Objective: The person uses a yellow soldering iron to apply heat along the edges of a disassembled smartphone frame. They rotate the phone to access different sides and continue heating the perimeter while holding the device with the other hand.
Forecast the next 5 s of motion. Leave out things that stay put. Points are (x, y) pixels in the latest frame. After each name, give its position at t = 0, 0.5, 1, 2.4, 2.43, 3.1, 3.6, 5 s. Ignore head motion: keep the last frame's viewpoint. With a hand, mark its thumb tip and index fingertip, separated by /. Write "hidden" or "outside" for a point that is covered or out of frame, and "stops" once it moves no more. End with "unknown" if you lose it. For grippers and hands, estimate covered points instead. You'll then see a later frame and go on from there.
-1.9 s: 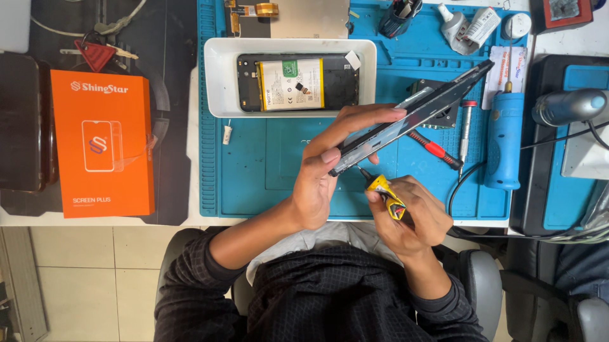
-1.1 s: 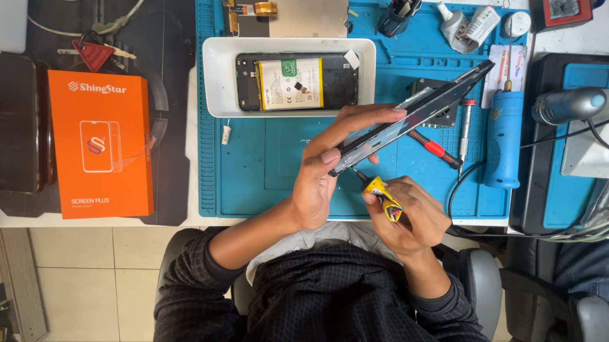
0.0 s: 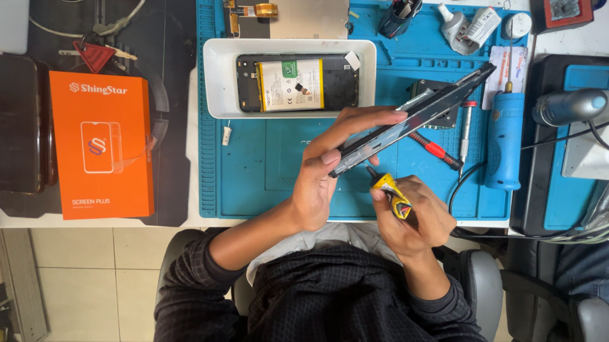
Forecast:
black smartphone frame: (413, 120) (413, 111) (416, 95) (432, 114) stops
yellow glue tube with black nozzle: (392, 194) (442, 191) (422, 175) (406, 183) (405, 182) (412, 181) (415, 180) (420, 178)
left hand: (327, 153)/(390, 124) (321, 146)/(378, 103) (333, 132)/(378, 99) (345, 150)/(395, 120) stops
right hand: (376, 182)/(396, 183) (418, 190)/(433, 177) (402, 166)/(425, 165) (389, 173)/(410, 170) (388, 173)/(410, 170) (393, 171)/(416, 169) (396, 170)/(418, 170) (402, 167)/(423, 167)

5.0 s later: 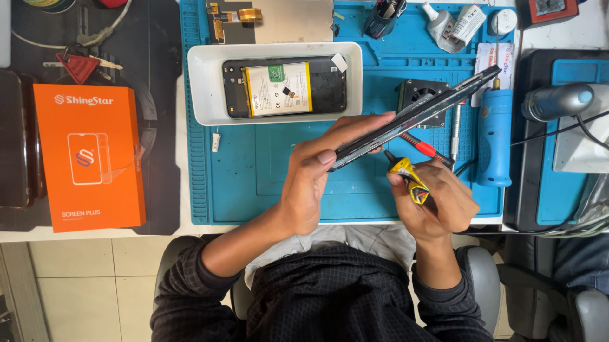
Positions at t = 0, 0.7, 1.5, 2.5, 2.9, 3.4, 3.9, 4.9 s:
black smartphone frame: (415, 118) (413, 118) (416, 119) (415, 119) (414, 120) (414, 119) (411, 122) (444, 228)
yellow glue tube with black nozzle: (409, 179) (406, 180) (412, 179) (417, 176) (421, 174) (426, 172) (434, 170) outside
left hand: (328, 154)/(381, 124) (327, 152)/(381, 124) (328, 151)/(382, 124) (329, 150)/(382, 124) (329, 150)/(381, 124) (328, 151)/(379, 123) (326, 151)/(381, 121) (348, 182)/(441, 146)
right hand: (391, 168)/(412, 167) (390, 169)/(413, 169) (395, 166)/(418, 167) (401, 165)/(423, 168) (403, 164)/(423, 169) (405, 163)/(425, 167) (416, 162)/(435, 164) outside

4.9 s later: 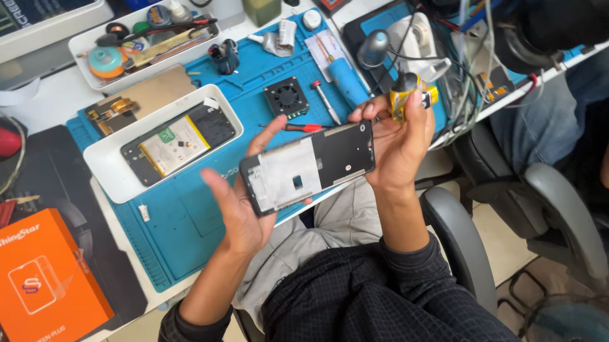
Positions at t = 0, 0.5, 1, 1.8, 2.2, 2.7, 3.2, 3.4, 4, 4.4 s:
black smartphone frame: (308, 167) (310, 182) (252, 186) (229, 175) stops
yellow glue tube with black nozzle: (407, 97) (413, 97) (359, 87) (300, 186) stops
left hand: (201, 173)/(283, 122) (339, 230)/(298, 136) (284, 207)/(229, 159) (250, 202)/(206, 174) (245, 196)/(210, 175) (244, 197)/(216, 176) (244, 197)/(216, 177) (243, 197)/(215, 177) stops
right hand: (424, 93)/(397, 92) (432, 96)/(400, 93) (359, 101)/(352, 88) (284, 192)/(295, 174) stops

